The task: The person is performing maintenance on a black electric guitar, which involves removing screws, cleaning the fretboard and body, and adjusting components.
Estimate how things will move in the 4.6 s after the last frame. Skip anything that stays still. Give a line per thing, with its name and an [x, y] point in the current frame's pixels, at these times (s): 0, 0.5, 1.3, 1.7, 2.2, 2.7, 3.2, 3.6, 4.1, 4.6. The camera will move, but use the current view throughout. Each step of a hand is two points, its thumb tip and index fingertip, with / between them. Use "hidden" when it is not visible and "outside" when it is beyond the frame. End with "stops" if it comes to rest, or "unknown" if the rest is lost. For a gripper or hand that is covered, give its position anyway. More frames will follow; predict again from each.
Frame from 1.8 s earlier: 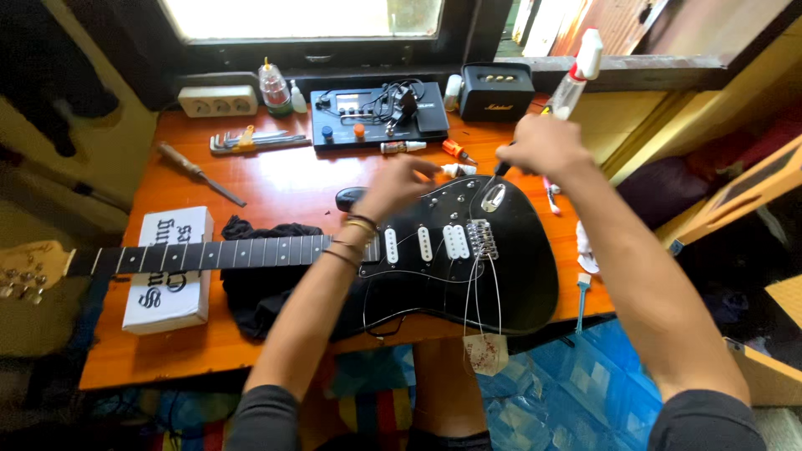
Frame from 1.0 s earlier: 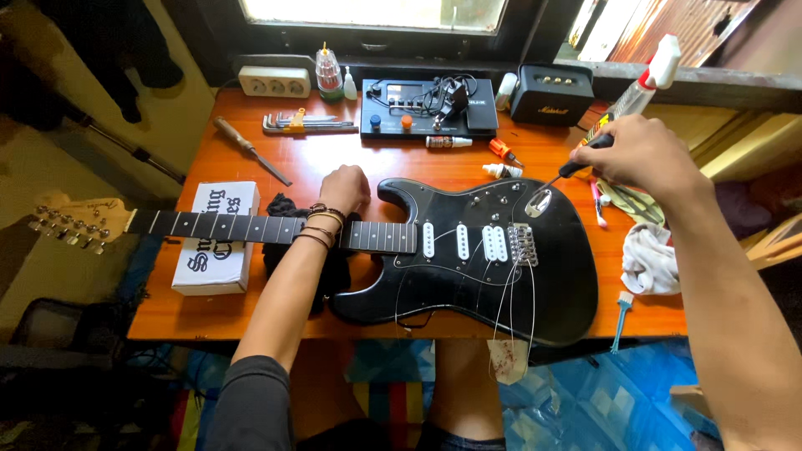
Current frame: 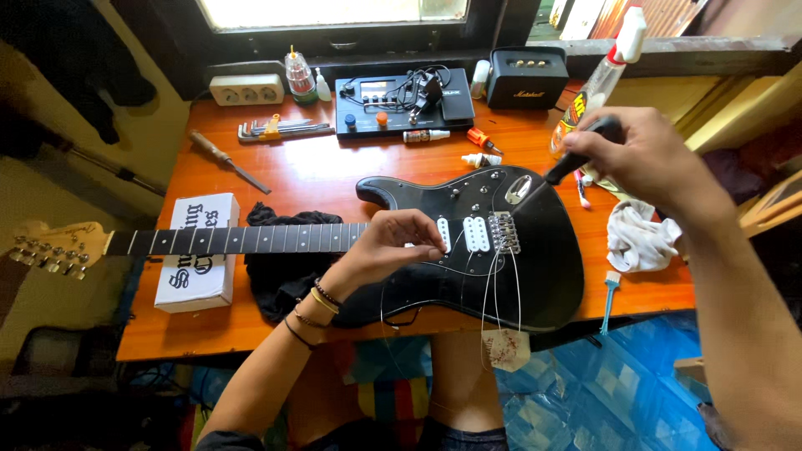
black-handled screwdriver: [564, 168] [543, 200] [541, 156] [539, 159] [536, 160] [536, 163] [533, 166] [542, 166] [577, 123] [565, 133]
tiny metal screw: [445, 253] [508, 210] hidden hidden hidden hidden hidden hidden hidden hidden
left hand: [440, 255]/[440, 245] [511, 217]/[511, 203] [533, 190]/[522, 171] [527, 186]/[522, 175] [527, 182]/[520, 177] [529, 184]/[523, 173] [526, 192]/[522, 171] [526, 192]/[523, 170] [528, 191]/[534, 166] [530, 192]/[530, 172]
right hand: [566, 138]/[572, 158] [509, 212]/[512, 206] [532, 169]/[534, 176] [531, 177]/[533, 180] [525, 175]/[530, 179] [530, 172]/[533, 177] [525, 170]/[532, 179] [531, 169]/[537, 181] [565, 133]/[571, 128] [560, 124]/[567, 112]

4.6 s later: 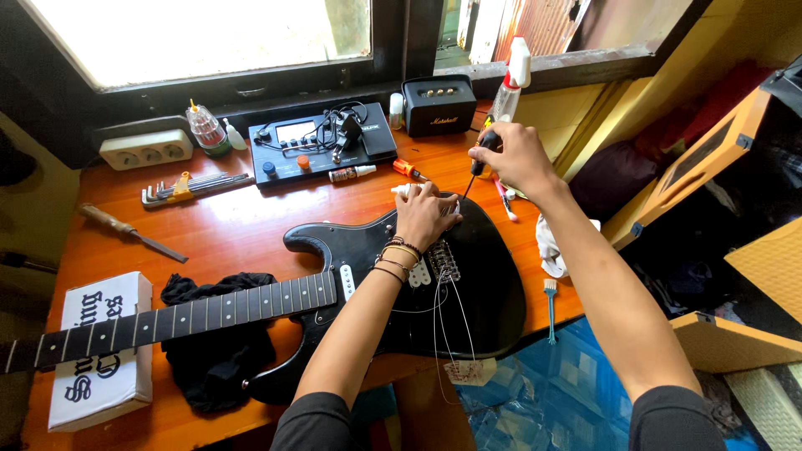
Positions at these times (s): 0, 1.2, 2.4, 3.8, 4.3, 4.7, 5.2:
black-handled screwdriver: [480, 162] [470, 165] [469, 166] stops
right hand: [474, 154]/[478, 142] [464, 161]/[464, 148] [462, 163]/[465, 147] [461, 161]/[479, 142] [456, 152]/[480, 148] [459, 146]/[489, 159] [461, 163]/[482, 150]

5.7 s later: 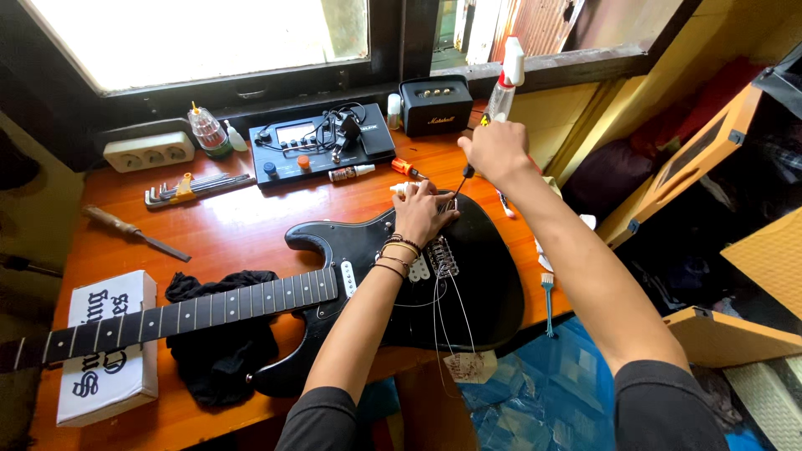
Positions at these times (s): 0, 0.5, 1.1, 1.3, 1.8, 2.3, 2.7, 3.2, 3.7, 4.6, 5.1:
left hand: [455, 214]/[451, 197] [458, 215]/[450, 193] [440, 222]/[443, 191] [440, 223]/[434, 188] [441, 220]/[443, 192] stops
right hand: [461, 141]/[483, 141] [458, 149]/[477, 135] [460, 144]/[485, 146] [470, 148]/[480, 144] [459, 144]/[477, 145] [460, 140]/[485, 149] [452, 137]/[482, 150] [467, 150]/[484, 135] [463, 165]/[474, 150] [465, 170]/[472, 145] [457, 150]/[478, 146]

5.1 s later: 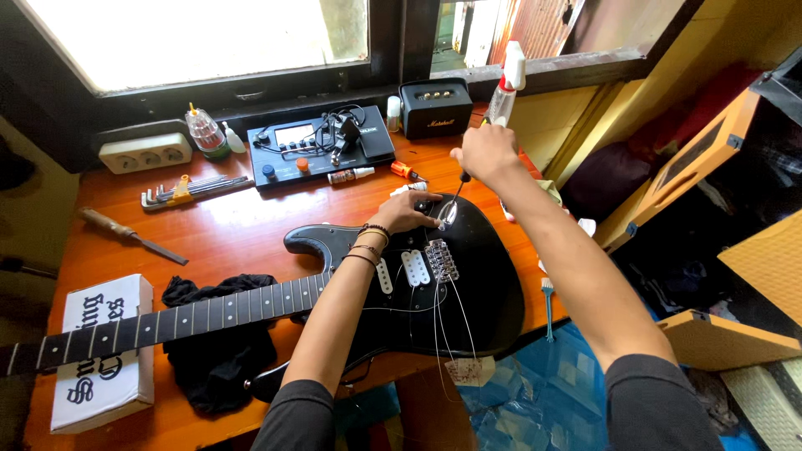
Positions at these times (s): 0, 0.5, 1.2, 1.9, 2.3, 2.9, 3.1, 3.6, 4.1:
black-handled screwdriver: [465, 175] [464, 175] [461, 177] [464, 173] [464, 172] [464, 157] [480, 152] [520, 212] [509, 234]
left hand: [440, 224]/[442, 196] [439, 225]/[440, 197] [439, 225]/[440, 197] [438, 224]/[440, 197] [437, 224]/[439, 197] [439, 224]/[440, 196] [440, 223]/[441, 195] [395, 229]/[399, 209] [398, 218]/[396, 212]
right hand: [454, 156]/[476, 152] [457, 171]/[471, 161] [457, 185]/[469, 157] [456, 167]/[470, 148] [458, 159]/[475, 139] [457, 152]/[464, 150] [473, 148]/[485, 144] [506, 211]/[521, 204] [502, 237]/[514, 232]

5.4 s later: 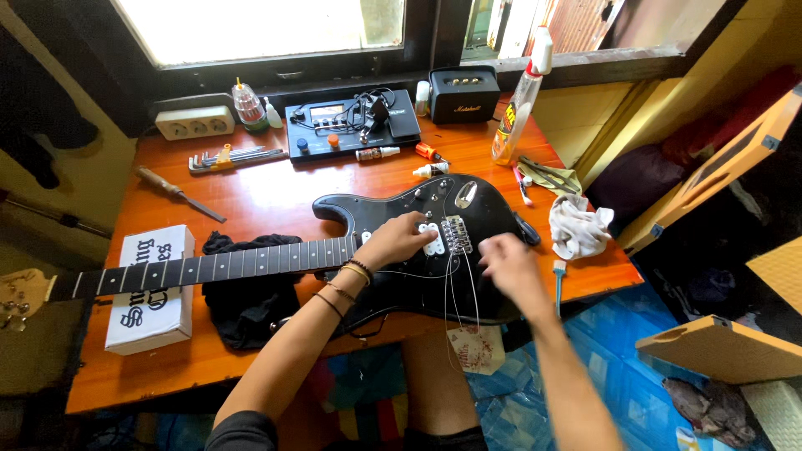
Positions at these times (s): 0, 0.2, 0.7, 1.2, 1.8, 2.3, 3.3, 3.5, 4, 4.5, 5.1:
bunch of loose guitar strings: [459, 304] [451, 302] [429, 304] [445, 294] [409, 287] [405, 278] [351, 279] [333, 277] [277, 270] [262, 281] [227, 302]
left hand: [438, 235]/[426, 221] [432, 238]/[432, 244] [420, 259]/[423, 255] [431, 332]/[450, 285] [401, 289]/[415, 284] [406, 278]/[409, 290] [356, 279]/[352, 302] [339, 271]/[331, 298] [278, 269]/[275, 292] [259, 279]/[262, 305] [233, 264]/[224, 290]
right hand: [486, 245]/[484, 251] [461, 257]/[454, 264] [432, 256]/[423, 248] [446, 261]/[435, 258] [402, 290]/[391, 279] [368, 319]/[356, 345] [412, 365]/[402, 356] [413, 366]/[403, 359] [412, 373]/[402, 365] [382, 402]/[373, 395] unknown

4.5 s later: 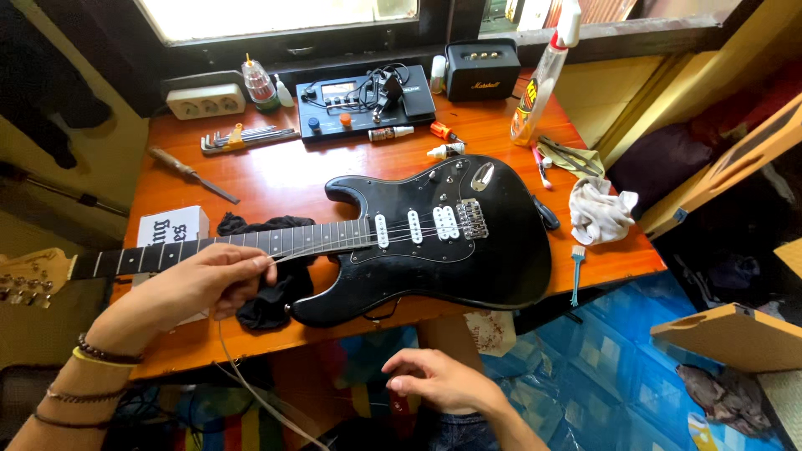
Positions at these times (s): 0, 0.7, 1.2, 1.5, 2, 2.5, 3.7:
bunch of loose guitar strings: [271, 262] [236, 282] [233, 319] [263, 323] [310, 330] [332, 294] [283, 244]
left hand: [268, 259]/[271, 286] [241, 244]/[233, 270] [251, 235]/[250, 262] [272, 229]/[272, 252] [322, 247]/[322, 268] [339, 267]/[339, 288] [282, 245]/[284, 266]

